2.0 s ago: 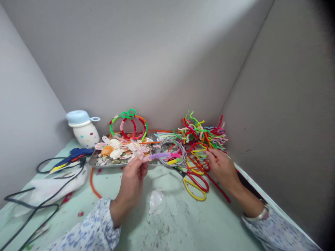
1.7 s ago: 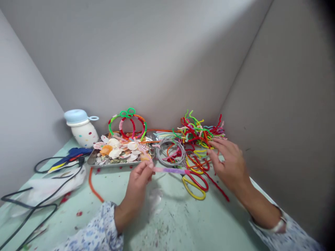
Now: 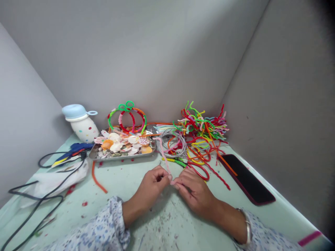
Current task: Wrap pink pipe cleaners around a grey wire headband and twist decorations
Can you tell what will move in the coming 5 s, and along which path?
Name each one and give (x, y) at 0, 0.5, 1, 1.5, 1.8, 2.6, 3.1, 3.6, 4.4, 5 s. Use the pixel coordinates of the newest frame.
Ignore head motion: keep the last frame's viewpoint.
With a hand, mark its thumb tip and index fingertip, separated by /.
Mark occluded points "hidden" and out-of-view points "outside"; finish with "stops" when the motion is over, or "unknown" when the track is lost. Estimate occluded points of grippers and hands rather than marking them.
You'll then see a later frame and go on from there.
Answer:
light pink pipe cleaner: (165, 160) (166, 160) (166, 159) (169, 160) (170, 163) (169, 165) (168, 165) (169, 168) (174, 182) (174, 182)
left hand: (171, 176)/(170, 185) (168, 173)/(169, 177) (172, 178)/(175, 175) (171, 179)/(176, 177) (172, 179)/(176, 177) (173, 179)/(175, 182) (172, 178)/(176, 182) (173, 177)/(175, 185) (174, 177)/(173, 188) (174, 177)/(173, 188)

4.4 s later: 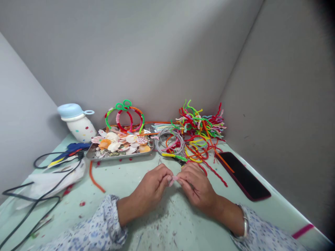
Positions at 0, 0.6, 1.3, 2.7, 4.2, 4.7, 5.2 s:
light pink pipe cleaner: (172, 180) (172, 181) (172, 180) (151, 191) (157, 163) (156, 161) (158, 160)
left hand: (172, 176)/(171, 186) (172, 175)/(171, 186) (168, 175)/(175, 172) (173, 178)/(175, 179) (175, 178)/(173, 182) stops

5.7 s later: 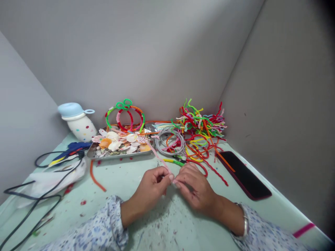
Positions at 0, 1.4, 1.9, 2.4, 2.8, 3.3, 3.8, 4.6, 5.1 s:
left hand: (174, 175)/(170, 185) (171, 178)/(172, 180) (172, 179)/(176, 176) (172, 178)/(177, 176) (171, 179)/(176, 177) (171, 177)/(176, 176) (171, 176)/(175, 178) (172, 177)/(175, 179) (172, 177)/(174, 181)

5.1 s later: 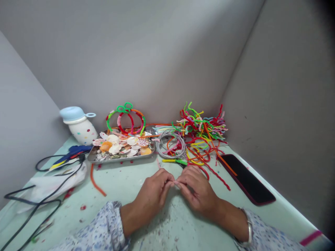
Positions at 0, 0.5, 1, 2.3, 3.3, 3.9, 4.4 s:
wire headband partly wrapped in colored pipe cleaners: (177, 181) (177, 179) (177, 179) (177, 180) (182, 169) (177, 180) (178, 181)
light pink pipe cleaner: (161, 167) (161, 165) (161, 165) (174, 183) (175, 183) (176, 187) (168, 202)
left hand: (173, 181)/(175, 186) (174, 179)/(176, 182) (174, 179)/(175, 183) (174, 178)/(174, 189) (162, 166)/(162, 164) (177, 182)/(177, 178) (179, 184)/(179, 182)
right hand: (180, 184)/(177, 185) (181, 182)/(178, 183) (181, 183)/(178, 183) (182, 183)/(178, 184) (193, 174)/(190, 176) (184, 182)/(181, 186) (183, 183)/(179, 185)

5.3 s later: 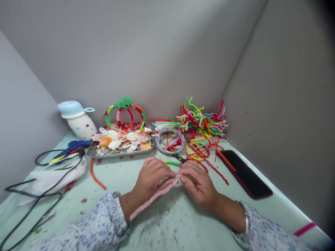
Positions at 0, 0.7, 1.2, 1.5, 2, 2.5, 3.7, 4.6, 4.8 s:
light pink pipe cleaner: (157, 196) (157, 165) (159, 162) (160, 162) (160, 160) (162, 157) (164, 159) (164, 165) (164, 164)

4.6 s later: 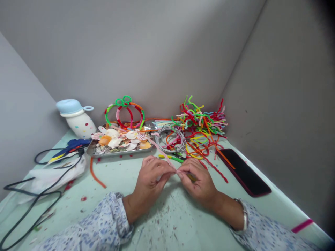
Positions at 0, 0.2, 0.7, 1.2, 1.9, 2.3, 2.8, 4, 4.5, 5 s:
light pink pipe cleaner: (164, 163) (163, 162) (164, 161) (163, 161) (173, 170) (175, 172) (175, 172) (175, 173) (175, 175) (168, 195)
left hand: (172, 172)/(176, 172) (173, 172)/(177, 173) (172, 172)/(176, 173) (173, 171)/(177, 171) (173, 172)/(175, 171) (172, 171)/(175, 172) (173, 171)/(177, 172) (175, 172)/(175, 176) (174, 174)/(176, 178) (174, 174)/(176, 180)

